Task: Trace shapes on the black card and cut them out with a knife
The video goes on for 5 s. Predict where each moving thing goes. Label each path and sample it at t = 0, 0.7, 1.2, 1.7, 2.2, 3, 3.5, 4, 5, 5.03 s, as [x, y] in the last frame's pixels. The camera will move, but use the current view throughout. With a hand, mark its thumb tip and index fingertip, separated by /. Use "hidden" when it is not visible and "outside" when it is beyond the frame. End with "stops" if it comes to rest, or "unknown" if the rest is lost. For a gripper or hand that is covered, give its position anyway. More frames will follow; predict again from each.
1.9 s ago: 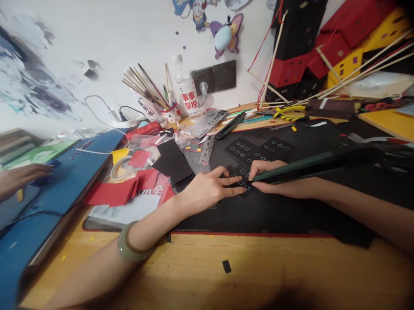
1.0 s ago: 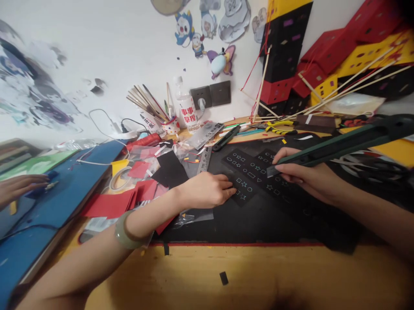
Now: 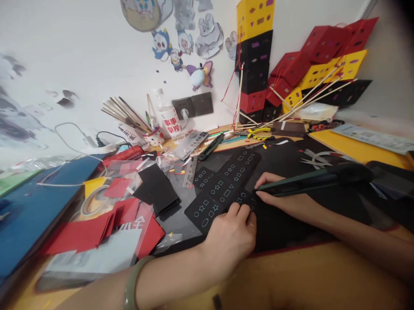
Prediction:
dark green utility knife: [312, 180] [307, 182] [313, 195] [319, 206] [311, 187] [307, 177] [305, 174] [305, 173] [309, 167] [311, 166]
left hand: [247, 223]/[249, 218] [248, 219]/[251, 204] [247, 215]/[251, 204] [247, 214]/[252, 203] [245, 214]/[251, 203] [246, 215]/[251, 203] [248, 213]/[249, 207] [247, 210]/[245, 212] [246, 210]/[246, 200] [246, 209]/[247, 199]
right hand: [258, 191]/[258, 191] [255, 193]/[257, 193] [256, 198]/[259, 196] [259, 202]/[261, 198] [259, 201]/[257, 195] [264, 201]/[259, 195] [262, 199]/[261, 193] [261, 198]/[261, 192] [262, 192]/[261, 185] [263, 188]/[262, 182]

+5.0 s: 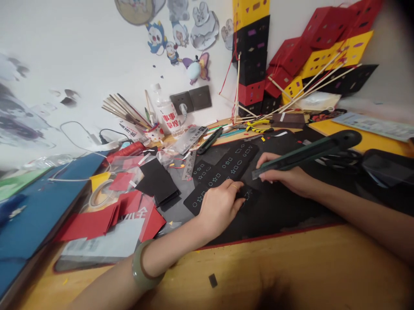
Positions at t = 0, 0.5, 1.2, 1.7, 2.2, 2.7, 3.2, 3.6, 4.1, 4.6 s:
dark green utility knife: [305, 154] [311, 151] [313, 150] [318, 148] [335, 143] [346, 139] [308, 160] [307, 163] [307, 166] [308, 168]
black card with traced shapes: [222, 175] [225, 186] [222, 181] [221, 184] [211, 179] [232, 213] [232, 203] stops
left hand: [243, 199]/[243, 190] [236, 181]/[234, 183] [228, 213]/[248, 176] [230, 212]/[249, 182] [233, 171]/[234, 170] [243, 180]/[237, 177] [246, 178]/[245, 170] [245, 176]/[251, 178] stops
right hand: [258, 178]/[258, 173] [263, 164]/[265, 159] [262, 164]/[264, 160] [264, 162]/[266, 158] [271, 155]/[274, 152] [275, 151]/[278, 148] [261, 173]/[262, 169] [262, 176]/[260, 173] stops

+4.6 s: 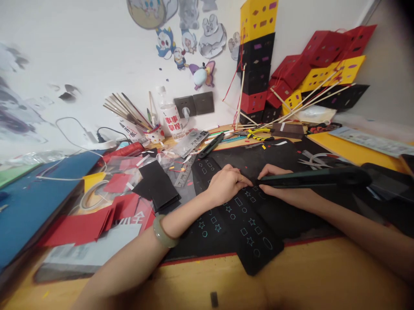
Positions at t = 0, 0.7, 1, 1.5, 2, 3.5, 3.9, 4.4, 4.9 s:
dark green utility knife: [310, 178] [313, 184] [314, 186] [315, 196] [318, 196] [321, 194] [325, 185] [324, 190] [322, 188]
left hand: [247, 184]/[253, 185] [246, 184]/[253, 186] [245, 184]/[252, 185] [245, 187]/[257, 192] [245, 190]/[257, 190] [245, 190]/[255, 190] [243, 189]/[254, 190] stops

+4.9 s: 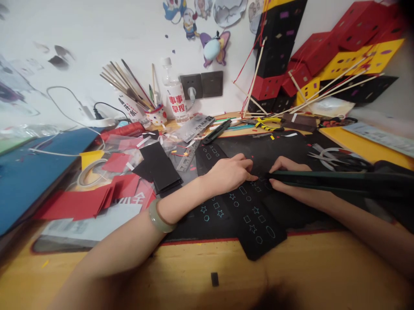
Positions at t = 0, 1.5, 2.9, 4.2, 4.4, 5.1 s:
dark green utility knife: [336, 182] [327, 169] [334, 188] [340, 166] [342, 167] [336, 170]
left hand: [250, 178]/[257, 180] [246, 178]/[257, 181] [250, 179]/[256, 180] [267, 200]/[260, 176] stops

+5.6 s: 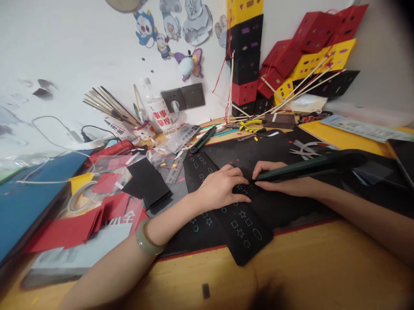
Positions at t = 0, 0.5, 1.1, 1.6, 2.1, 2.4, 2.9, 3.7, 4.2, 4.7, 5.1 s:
dark green utility knife: [309, 168] [316, 177] [323, 196] [328, 205] [330, 207] [323, 182] [331, 191] [326, 211] [331, 219] stops
right hand: [258, 184]/[255, 181] [260, 186]/[260, 182] [263, 189]/[261, 184] [262, 191]/[262, 185] [261, 192]/[262, 186] [261, 188]/[261, 182] [262, 188]/[263, 184] [264, 190]/[263, 186] [266, 195]/[265, 190] stops

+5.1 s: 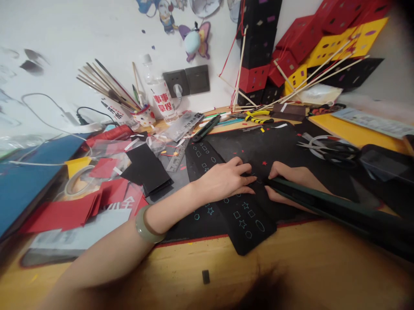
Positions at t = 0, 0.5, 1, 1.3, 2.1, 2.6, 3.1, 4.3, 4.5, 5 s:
dark green utility knife: [340, 212] [345, 176] [337, 177] [334, 172] [312, 127] [291, 141] [303, 156] [311, 136] [316, 132] [346, 121]
black card with traced shapes: [227, 194] [226, 193] [228, 191] [230, 196] [266, 205] [247, 206] [246, 207] [248, 205] [248, 204] [250, 196]
left hand: [256, 193]/[256, 179] [250, 175]/[258, 174] [255, 172]/[263, 174] [254, 171]/[261, 175] [249, 159]/[249, 161] [238, 168]/[242, 167] [234, 172]/[243, 169] [234, 162]/[244, 163] [239, 172]/[248, 155] [241, 158]/[246, 149]
right hand: [270, 188]/[274, 183] [268, 181]/[273, 177] [271, 182]/[272, 178] [271, 183]/[270, 177] [267, 157]/[264, 152] [254, 165]/[248, 160] [255, 168]/[253, 163] [257, 154]/[258, 150] [260, 146]/[262, 142] [278, 129]/[280, 126]

